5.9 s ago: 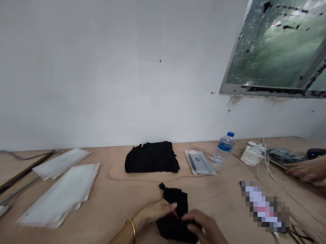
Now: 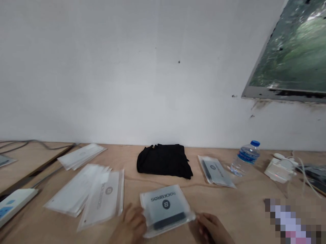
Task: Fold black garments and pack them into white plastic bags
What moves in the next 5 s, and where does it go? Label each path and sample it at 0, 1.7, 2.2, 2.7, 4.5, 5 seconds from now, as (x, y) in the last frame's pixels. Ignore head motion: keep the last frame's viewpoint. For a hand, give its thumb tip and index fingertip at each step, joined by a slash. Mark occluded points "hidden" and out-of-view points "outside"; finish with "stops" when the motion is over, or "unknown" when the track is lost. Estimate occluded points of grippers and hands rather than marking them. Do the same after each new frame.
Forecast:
black garment: (166, 210) (165, 208) (215, 167) hidden hidden hidden
white ROCKBROS plastic bag: (166, 208) (165, 207) (216, 168) (218, 171) stops
black garment: (164, 161) (164, 161) (164, 161) (164, 161) (161, 177) (159, 211)
left hand: (139, 222)/(144, 225) (149, 210)/(148, 191) unknown
right hand: (196, 213)/(201, 225) (181, 199)/(183, 204) (221, 172)/(223, 179) (188, 178)/(190, 177) unknown

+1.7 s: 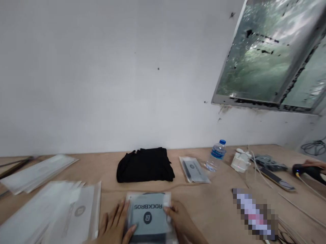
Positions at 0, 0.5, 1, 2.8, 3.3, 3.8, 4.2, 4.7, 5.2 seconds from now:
black garment: (149, 220) (194, 168) hidden hidden hidden hidden hidden hidden hidden
white ROCKBROS plastic bag: (149, 218) (195, 168) (198, 171) stops
black garment: (145, 166) (145, 166) (147, 168) (142, 186) (141, 224) (140, 217) (146, 208) stops
right hand: (164, 206)/(167, 211) (200, 172)/(202, 178) (172, 182)/(174, 181) unknown

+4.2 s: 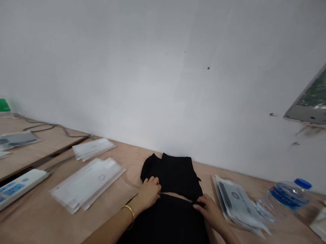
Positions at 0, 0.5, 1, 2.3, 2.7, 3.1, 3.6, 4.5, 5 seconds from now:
black garment: (167, 220) (169, 222) (167, 223) (167, 241) (167, 240) (165, 236) (174, 237) (174, 234) (176, 229)
left hand: (160, 196)/(160, 195) (158, 196)/(157, 187) (157, 207)/(157, 195) outside outside (158, 224)/(159, 205) (156, 209)/(160, 209) (141, 213)/(135, 214) (143, 212)/(140, 202)
right hand: (194, 203)/(195, 206) (197, 207)/(196, 200) (199, 221)/(195, 203) unknown

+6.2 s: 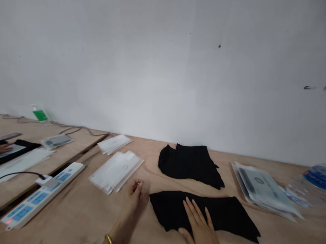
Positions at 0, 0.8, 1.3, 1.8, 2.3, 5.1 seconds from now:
black garment: (203, 213) (197, 210) (197, 209) (188, 206) (193, 209) (217, 238)
left hand: (147, 184)/(147, 186) (147, 191)/(148, 181) (152, 200)/(159, 207) (154, 195)/(153, 191) (158, 193)/(154, 188) (208, 211)/(206, 206)
right hand: (180, 225)/(182, 202) (188, 223)/(186, 206) (196, 219)/(190, 207) (203, 214)/(210, 196) (200, 206)/(205, 192) (236, 225)/(233, 216)

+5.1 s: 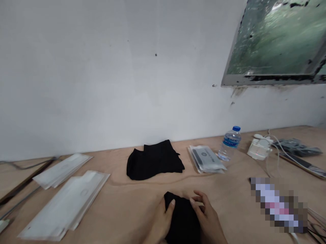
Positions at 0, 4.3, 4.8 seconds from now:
black garment: (182, 219) (144, 218) (149, 216)
white ROCKBROS plastic bag: (65, 204) (140, 215) (146, 214)
right hand: (192, 199)/(192, 193) (165, 230)/(170, 243) unknown

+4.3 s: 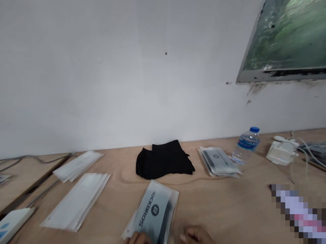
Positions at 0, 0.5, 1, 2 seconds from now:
black garment: (154, 217) (160, 216) (165, 215) (164, 206)
white ROCKBROS plastic bag: (152, 215) (159, 214) (165, 213) (164, 204)

